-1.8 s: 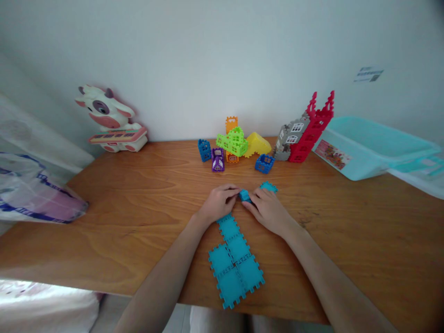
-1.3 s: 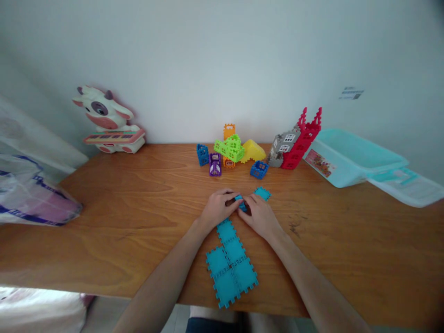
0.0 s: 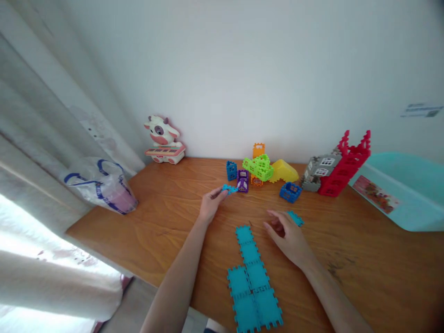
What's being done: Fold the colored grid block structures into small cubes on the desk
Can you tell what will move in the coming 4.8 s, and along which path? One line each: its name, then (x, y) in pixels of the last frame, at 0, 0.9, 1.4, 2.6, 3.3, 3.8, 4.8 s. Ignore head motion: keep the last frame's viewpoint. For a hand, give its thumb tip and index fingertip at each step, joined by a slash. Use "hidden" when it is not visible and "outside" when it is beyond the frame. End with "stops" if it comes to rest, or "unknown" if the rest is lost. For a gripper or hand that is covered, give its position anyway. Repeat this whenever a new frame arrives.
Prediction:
small teal triangular tiles: (230, 190) (199, 182) (201, 183) stops
teal interlocking square tiles: (253, 287) (253, 287) (253, 287) (273, 282) (278, 289) (280, 291) (282, 294)
left hand: (227, 190)/(226, 186) (203, 181)/(196, 178) (201, 185)/(200, 182) (241, 276)/(246, 265) (247, 282)/(255, 266) (257, 289)/(264, 266) (270, 291)/(277, 272)
right hand: (267, 223)/(266, 211) (267, 220)/(269, 212) (267, 221)/(267, 215) (296, 293)/(289, 273) (289, 295)/(283, 267) (293, 293)/(290, 268) (286, 297)/(278, 270)

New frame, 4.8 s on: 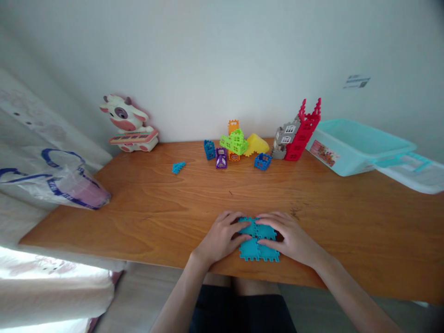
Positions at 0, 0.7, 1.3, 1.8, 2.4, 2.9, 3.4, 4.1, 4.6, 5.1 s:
teal interlocking square tiles: (258, 239) (255, 235) (259, 238) (247, 229) (277, 231) (254, 230) (253, 231) (249, 228) (247, 228) (252, 196)
left hand: (249, 238)/(254, 224) (241, 234)/(241, 220) (229, 239)/(247, 225) (225, 234)/(227, 217) (275, 252)/(263, 234) (247, 242)/(251, 216) (250, 243)/(255, 222) (249, 246)/(243, 208) (251, 243)/(249, 214) (252, 201)/(251, 191)
right hand: (261, 240)/(255, 222) (270, 234)/(266, 218) (273, 237)/(265, 221) (271, 242)/(272, 227) (282, 231)/(278, 216) (262, 245)/(254, 226) (260, 243)/(253, 225) (250, 243)/(249, 224) (256, 249)/(242, 228) (251, 203)/(249, 191)

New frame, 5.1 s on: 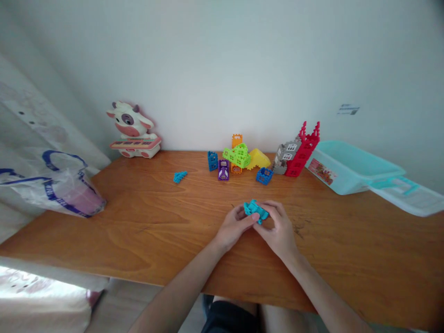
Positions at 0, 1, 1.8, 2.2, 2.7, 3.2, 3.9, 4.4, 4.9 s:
teal interlocking square tiles: (256, 211) (248, 219) (248, 219) (248, 213) (246, 208) (246, 209) (246, 214) (248, 215) (248, 218)
left hand: (259, 216)/(256, 206) (254, 220)/(254, 217) (256, 224)/(256, 217) (255, 223)/(254, 213) (251, 214)/(248, 209) (249, 213)/(247, 212) (250, 218)/(242, 217) (252, 235)/(255, 202) (245, 231)/(246, 217)
right hand: (256, 218)/(255, 206) (242, 233)/(241, 207) (242, 228)/(242, 209) (248, 219)/(246, 205) (246, 216)/(246, 196) (246, 219)/(248, 201) (242, 229)/(244, 204) (254, 231)/(257, 204) (252, 225)/(254, 214)

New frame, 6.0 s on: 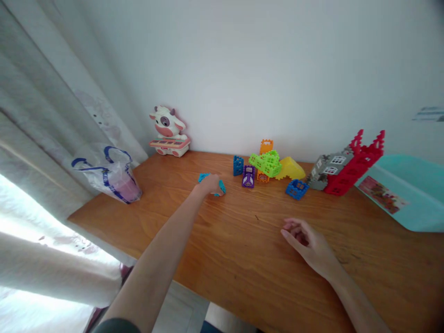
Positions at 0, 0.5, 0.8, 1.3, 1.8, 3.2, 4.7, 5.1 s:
teal interlocking square tiles: (220, 188) (218, 187) (217, 185) (210, 175) stops
blue window grid block: (297, 190) (297, 190) (297, 190) (297, 190) (297, 190) (274, 231) (274, 216) (291, 213)
left hand: (220, 194)/(218, 188) (235, 209)/(232, 203) (239, 203)/(232, 197) (226, 189)/(222, 184) (240, 196)/(241, 192) (273, 245)/(278, 221) (262, 214)/(256, 204) (251, 202)/(248, 200)
right hand: (284, 231)/(285, 222) (284, 230)/(284, 223) (285, 229)/(284, 226) (285, 229)/(283, 227) (296, 208)/(304, 198) (273, 240)/(272, 217) (288, 219)/(291, 208) (307, 215)/(306, 213)

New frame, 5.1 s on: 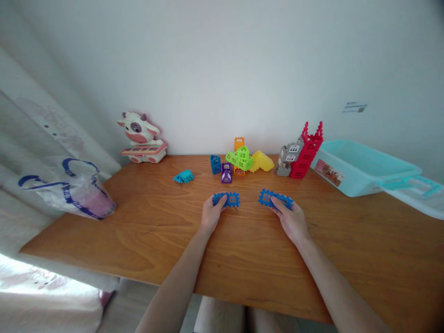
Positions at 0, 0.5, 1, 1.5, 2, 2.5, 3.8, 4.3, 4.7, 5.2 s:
blue window grid block: (264, 199) (252, 209) (249, 211) (264, 202) (247, 211) (250, 219) (249, 219) stops
left hand: (227, 195)/(226, 193) (240, 204)/(247, 209) (247, 210)/(246, 208) (237, 201)/(236, 198) (240, 199)/(252, 204) (248, 206)/(253, 211) (246, 208)/(256, 216) (249, 224)/(252, 213) stops
right hand: (273, 197)/(274, 196) (251, 208)/(256, 208) (252, 209)/(252, 211) (269, 199)/(265, 205) (250, 210)/(246, 201) (247, 223)/(245, 200) (244, 226)/(244, 208) (243, 229)/(243, 208) (242, 236)/(242, 204) (243, 233)/(244, 202)

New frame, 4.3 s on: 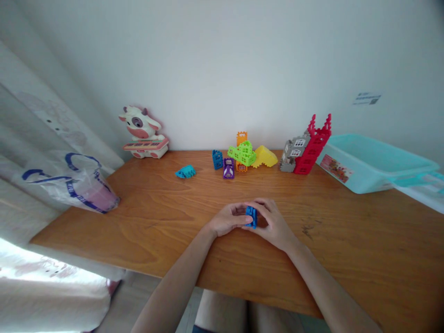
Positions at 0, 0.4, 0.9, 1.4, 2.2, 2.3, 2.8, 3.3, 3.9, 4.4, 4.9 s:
blue window grid block: (251, 216) (251, 217) (249, 215) (248, 216) (244, 208) (245, 208) (254, 202) (212, 190) (192, 188) (206, 177) (211, 170)
left hand: (251, 220)/(255, 209) (252, 222)/(255, 209) (251, 220)/(254, 208) (251, 220)/(254, 210) (246, 220)/(248, 199) (248, 223)/(250, 200) (251, 210)/(250, 201) (212, 189)/(212, 190) (191, 186)/(186, 187) (206, 182)/(206, 176) (211, 170)/(210, 165)
right hand: (245, 226)/(245, 204) (244, 232)/(244, 200) (245, 229)/(246, 198) (246, 223)/(244, 205) (253, 208)/(246, 207) (252, 210)/(245, 206) (256, 203)/(258, 201) (249, 208)/(253, 202) (249, 209)/(252, 203) (248, 210)/(249, 205) (247, 212)/(246, 209)

